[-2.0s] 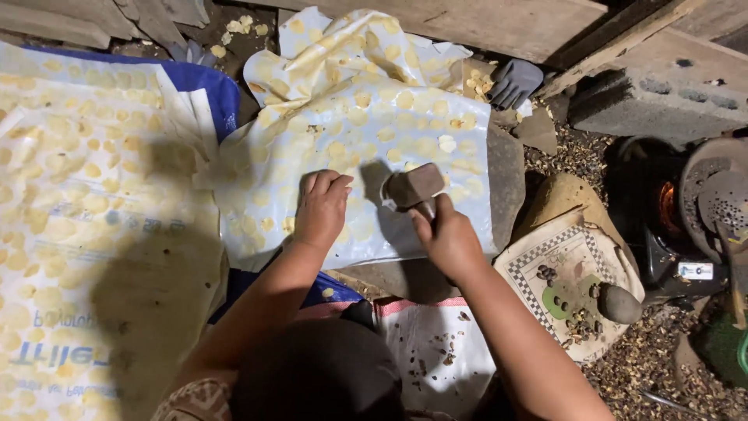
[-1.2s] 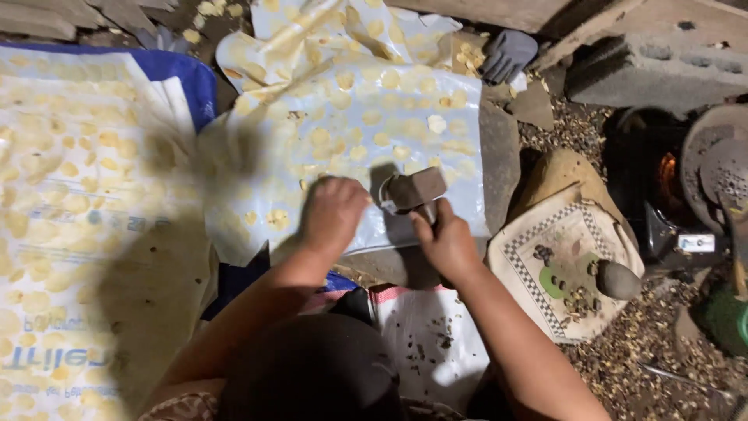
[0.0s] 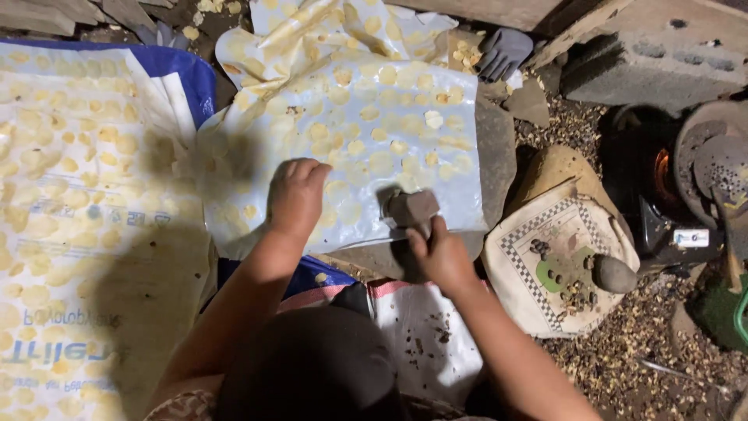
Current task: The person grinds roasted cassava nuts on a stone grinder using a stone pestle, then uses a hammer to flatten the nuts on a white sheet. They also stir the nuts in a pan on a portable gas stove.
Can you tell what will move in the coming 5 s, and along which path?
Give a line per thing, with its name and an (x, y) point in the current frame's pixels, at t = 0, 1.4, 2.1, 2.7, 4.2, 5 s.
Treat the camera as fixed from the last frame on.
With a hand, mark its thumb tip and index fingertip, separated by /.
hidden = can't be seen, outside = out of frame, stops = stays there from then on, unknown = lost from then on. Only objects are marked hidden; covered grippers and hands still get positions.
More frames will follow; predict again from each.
hammer with square metal head: (416, 212) (420, 224) (487, 193) (479, 193) (493, 177) (493, 177)
round grey stone pestle: (614, 274) (614, 274) (614, 274) (614, 274) (610, 225) (578, 267)
pale blue-white plastic sheet with flattened chips: (348, 146) (348, 146) (348, 146) (345, 133) (343, 127) (343, 127)
left hand: (327, 177)/(333, 172) (351, 158)/(352, 156) (447, 172)/(459, 150) (382, 171)/(366, 126) (369, 334)/(405, 311) (577, 282)/(573, 276)
right hand: (411, 236)/(432, 232) (415, 245)/(433, 239) (481, 213)/(493, 221) (469, 206)/(486, 216) (623, 242)/(636, 238) (619, 287)/(636, 266)

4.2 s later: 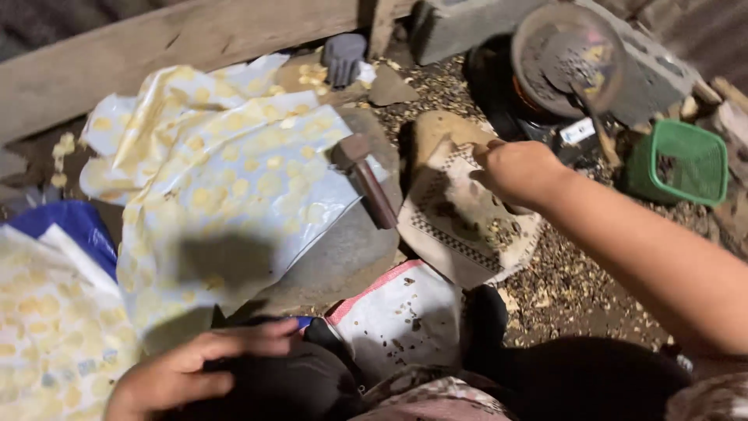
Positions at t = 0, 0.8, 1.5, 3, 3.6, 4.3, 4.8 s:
round grey stone pestle: (493, 158) (507, 199) (474, 228) (474, 209) (467, 203) (466, 205) (471, 216)
left hand: (226, 385)/(277, 343) (486, 221)/(482, 217) (475, 212)/(473, 200) (471, 210)/(470, 198) (462, 207)/(462, 202) (457, 208)/(460, 198) (467, 207)/(465, 199)
right hand: (475, 178)/(487, 169) (523, 207)/(529, 181) (502, 229)/(498, 209) (496, 213)/(496, 190) (488, 205)/(489, 189) (489, 209)/(488, 188) (495, 219)/(492, 195)

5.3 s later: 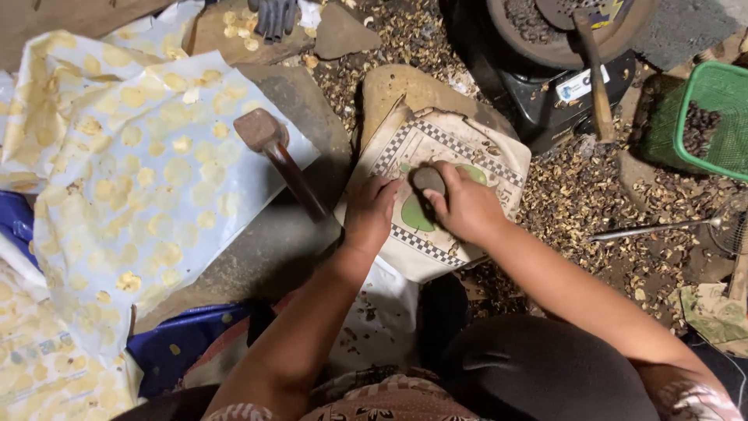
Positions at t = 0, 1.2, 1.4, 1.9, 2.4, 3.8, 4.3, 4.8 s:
round grey stone pestle: (428, 180) (447, 171) (443, 171) (430, 182) (411, 174) (427, 168) (444, 168) (428, 165)
left hand: (395, 194)/(400, 182) (395, 191)/(398, 177) (400, 182)/(401, 173) (409, 184)/(407, 175) (391, 187)/(395, 177) (391, 191)/(399, 180) (411, 183)/(410, 151) (408, 200)/(401, 168)
right hand: (430, 195)/(434, 165) (446, 187)/(454, 156) (443, 185)/(451, 156) (434, 199)/(436, 174) (417, 193)/(417, 162) (430, 187)/(436, 163) (445, 187)/(454, 162) (432, 181)/(436, 156)

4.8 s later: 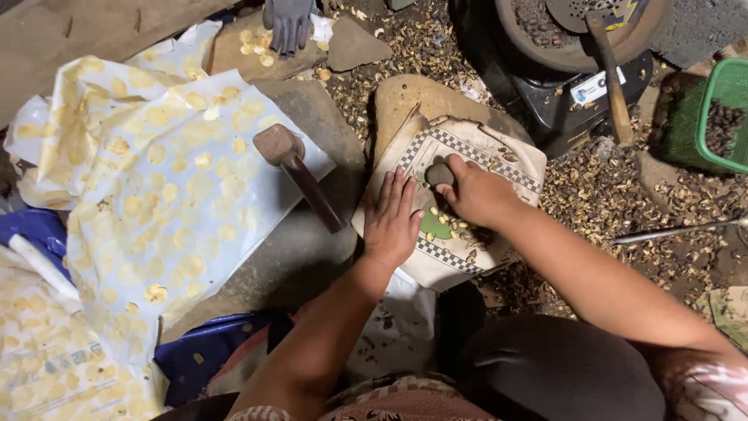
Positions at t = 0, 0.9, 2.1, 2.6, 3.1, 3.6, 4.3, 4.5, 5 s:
round grey stone pestle: (439, 175) (479, 163) stops
left hand: (421, 211)/(413, 179) (411, 258)/(398, 214) (401, 230)/(396, 210) (402, 232)/(397, 210) (401, 231)/(397, 208) (400, 237)/(400, 215) (435, 241)/(443, 227) (440, 235)/(443, 219) (399, 218)/(394, 236)
right hand: (445, 192)/(448, 166) (473, 231)/(476, 227) (457, 220)/(461, 213) (477, 210)/(479, 207) (460, 216)/(461, 214) (450, 210)/(448, 205) (453, 227)/(455, 223) (485, 213)/(476, 216) (426, 204)/(431, 202)

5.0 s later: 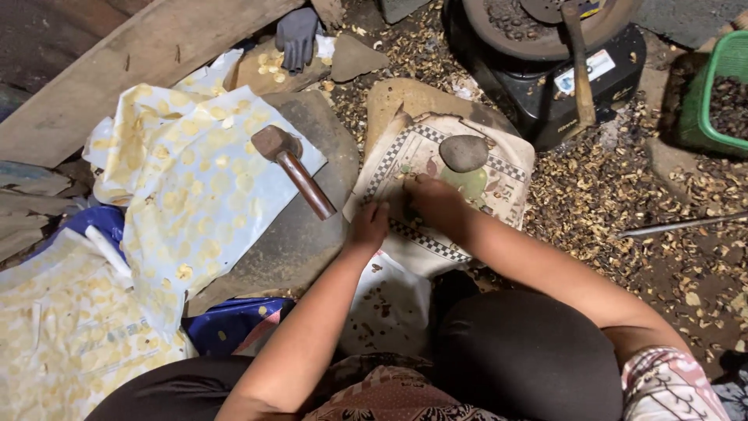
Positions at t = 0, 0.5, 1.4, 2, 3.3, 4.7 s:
hammer with square metal head: (290, 165) (290, 165) (290, 165) (290, 165) (271, 149) (278, 144)
handful of roasted nuts: hidden (389, 235) (372, 226) (376, 216) hidden hidden
left hand: (390, 206)/(388, 224) (387, 212)/(392, 215) (371, 196)/(386, 205) (360, 196)/(376, 192) (224, 198)/(216, 187) (216, 195)/(213, 186)
right hand: (416, 192)/(421, 190) (409, 213)/(410, 205) (398, 174)/(399, 172) (397, 173)/(402, 168) (280, 169)/(304, 153) (285, 167)/(311, 159)

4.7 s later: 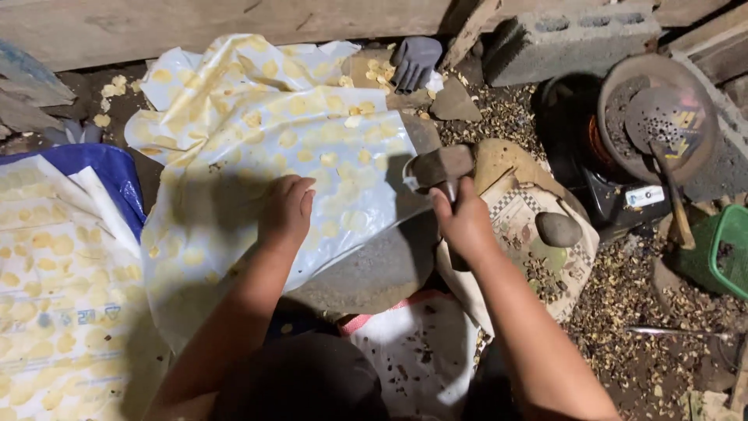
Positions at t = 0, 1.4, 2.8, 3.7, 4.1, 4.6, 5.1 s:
hammer with square metal head: (443, 172) (407, 189) (413, 227) (441, 186) (390, 222) (398, 207) (450, 226)
left hand: (314, 191)/(313, 180) (330, 197)/(324, 173) (368, 215)/(369, 193) (372, 209)/(370, 199) (323, 221)/(319, 198) (294, 216)/(290, 210) (384, 236)/(375, 230)
right hand: (432, 195)/(452, 194) (400, 207)/(421, 202) (412, 232)/(422, 219) (424, 218)/(440, 221) (382, 236)/(406, 231) (390, 223)/(413, 226) (428, 249)/(438, 241)

